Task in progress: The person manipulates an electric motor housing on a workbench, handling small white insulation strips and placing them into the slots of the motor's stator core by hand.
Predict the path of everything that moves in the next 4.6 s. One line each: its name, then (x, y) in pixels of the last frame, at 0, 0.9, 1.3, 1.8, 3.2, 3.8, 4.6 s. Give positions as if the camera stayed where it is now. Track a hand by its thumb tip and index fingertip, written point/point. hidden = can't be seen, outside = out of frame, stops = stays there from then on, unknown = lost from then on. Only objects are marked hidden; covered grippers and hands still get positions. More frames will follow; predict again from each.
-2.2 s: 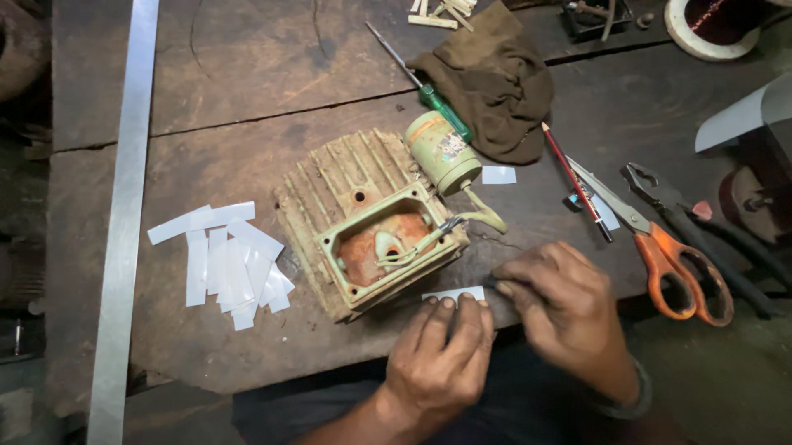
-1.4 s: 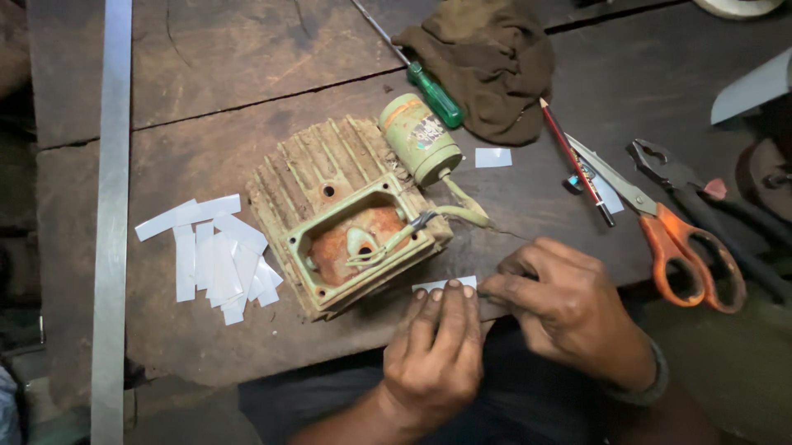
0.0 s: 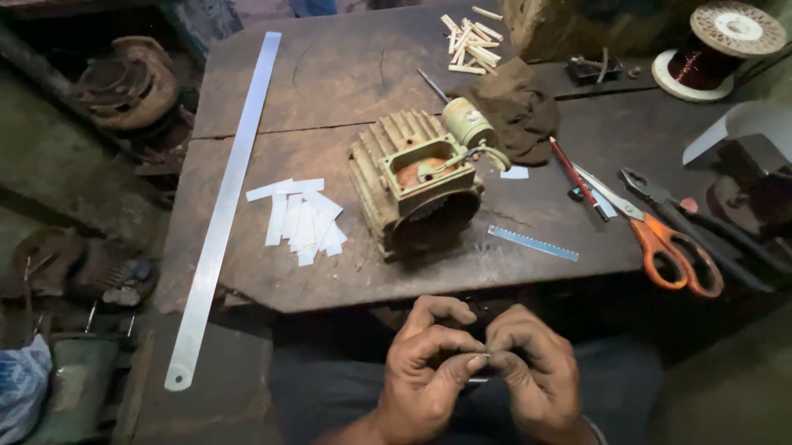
white insulation strip: (485, 356) (468, 401) hidden hidden hidden hidden hidden
left hand: (482, 361)/(478, 352) (475, 423)/(475, 381) (534, 410)/(541, 384) (469, 332)/(471, 318) (425, 265)/(412, 256) (424, 266)/(413, 257) (430, 267)/(419, 264)
right hand: (488, 356)/(493, 353) (474, 416)/(480, 399) (546, 408)/(573, 384) (484, 345)/(493, 318) (457, 235)/(474, 240) (467, 225)/(473, 239) (487, 229)/(494, 240)

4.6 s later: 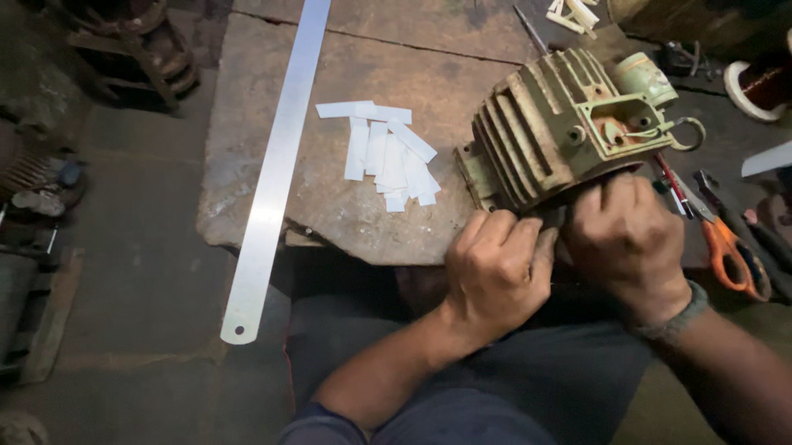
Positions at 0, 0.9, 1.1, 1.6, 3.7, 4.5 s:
left hand: (550, 235)/(540, 231) (549, 234)/(540, 224) (546, 232)/(538, 224) (540, 235)/(533, 232) (541, 220)/(534, 223) (546, 222)/(543, 222)
right hand: (590, 203)/(601, 216) (590, 211)/(592, 197) (577, 207)/(588, 204) (593, 188)/(654, 157) (573, 194)/(646, 194) (610, 187)/(631, 170)

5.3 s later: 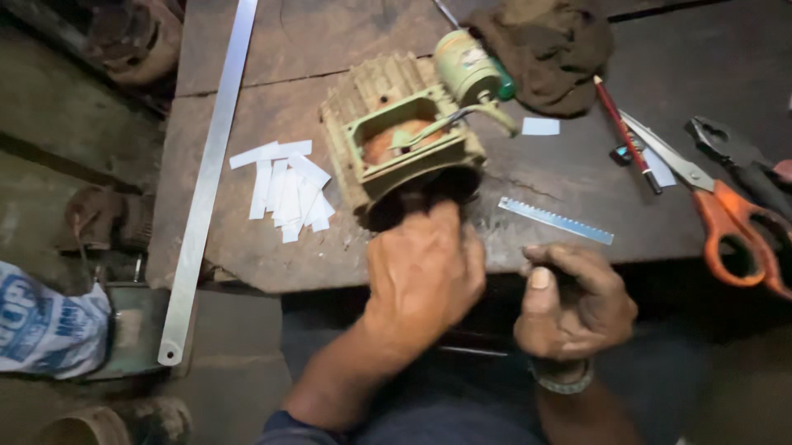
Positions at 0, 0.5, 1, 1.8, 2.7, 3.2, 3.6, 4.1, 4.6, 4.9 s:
white insulation strip: hidden hidden (284, 243) (256, 258) (296, 326) (425, 363) (436, 378) (446, 383) (445, 386) (456, 379)
left hand: (470, 229)/(451, 234) (450, 299)/(430, 306) (245, 249)/(237, 224) (299, 304)/(274, 282) (290, 334)/(281, 327) (416, 397)/(419, 390) (424, 409)/(413, 376) (442, 386)/(437, 383) (453, 389)/(449, 382) (445, 395)/(444, 392)
right hand: (550, 265)/(563, 245) (562, 258)/(575, 235) (561, 260)/(569, 244) (566, 261)/(571, 248) (552, 302)/(554, 286) (446, 360)/(447, 327) (462, 361)/(451, 336) (460, 380)/(454, 361) (468, 374)/(467, 359) (490, 356)/(486, 341)

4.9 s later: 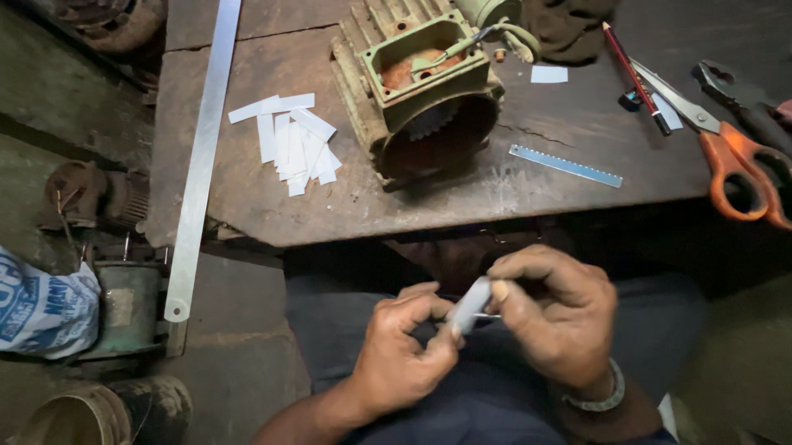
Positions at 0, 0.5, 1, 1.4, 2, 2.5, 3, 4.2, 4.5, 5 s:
white insulation strip: (470, 307) (470, 307) (471, 310) (471, 318) (462, 324) (455, 334) (442, 366) (454, 346) (448, 367) (453, 343)
left hand: (458, 327)/(457, 324) (467, 316)/(466, 304) (466, 318)/(464, 315) (469, 327)/(464, 322) (459, 338)/(455, 334) (449, 342)/(453, 340) (439, 350)/(447, 344) (451, 338)/(446, 345) (443, 339)/(447, 349) (443, 329)/(440, 335)
right hand: (505, 282)/(500, 269) (489, 301)/(484, 287) (482, 319)/(480, 297) (478, 326)/(481, 311) (463, 337)/(475, 319) (457, 352)/(463, 328) (462, 361)/(453, 340) (463, 343)/(466, 334) (469, 349)/(465, 339) (470, 323)/(460, 334)

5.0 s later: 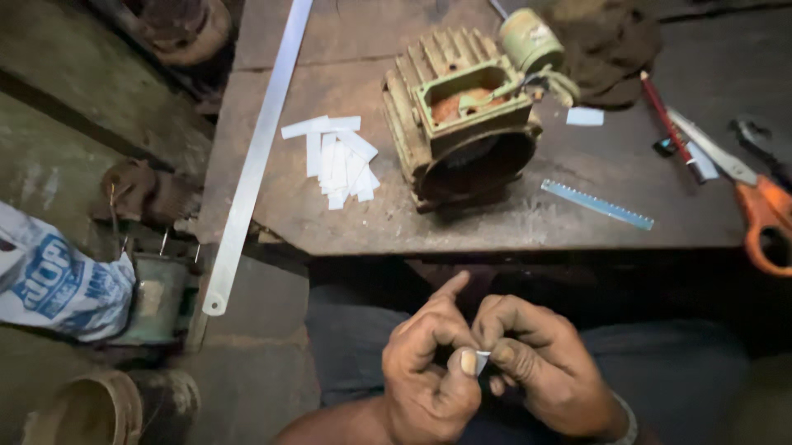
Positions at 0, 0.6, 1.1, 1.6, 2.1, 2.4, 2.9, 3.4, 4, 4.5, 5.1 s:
white insulation strip: (481, 361) (433, 322) (503, 334) (495, 337) (495, 344) (495, 346) (478, 394) (491, 383) (495, 401) (498, 372) (541, 233)
short blue hacksaw blade: (598, 204) (598, 204) (598, 204) (598, 204) (598, 204) (598, 204) (598, 204) (598, 204) (598, 204) (598, 204) (586, 185)
left hand: (472, 346)/(469, 352) (420, 328)/(429, 321) (487, 342)/(487, 329) (490, 347)/(485, 341) (483, 356)/(481, 354) (483, 359)/(484, 357) (483, 375)/(486, 372) (487, 372)/(478, 372) (494, 378)/(487, 384) (490, 353)/(483, 359) (544, 262)/(545, 248)
right hand: (497, 344)/(486, 355) (470, 343)/(464, 331) (510, 338)/(511, 311) (509, 351)/(508, 329) (500, 366)/(505, 343) (494, 374)/(503, 351) (490, 394)/(495, 371) (496, 380)/(499, 365) (506, 387)/(507, 382) (536, 357)/(516, 359) (579, 192)/(585, 180)

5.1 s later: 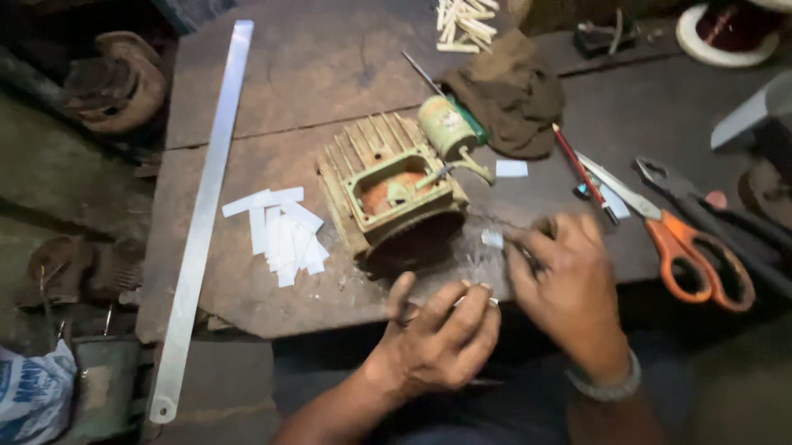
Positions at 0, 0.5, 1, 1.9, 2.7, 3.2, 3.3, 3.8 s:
white insulation strip: (483, 298) (467, 282) (465, 278) (451, 269) (456, 269) stops
short blue hacksaw blade: (520, 246) (515, 263) (506, 261) (482, 245) (488, 263) (493, 269) (494, 261) (496, 277)
left hand: (488, 327)/(488, 314) (485, 310)/(477, 285) (481, 314)/(470, 276) (468, 309)/(475, 273) stops
right hand: (515, 250)/(519, 239) (520, 269)/(516, 246) (520, 270)/(521, 251) (502, 271)/(486, 244) (509, 286)/(491, 262) (507, 286)/(494, 267) (509, 281)/(495, 261) (512, 288)/(500, 268)

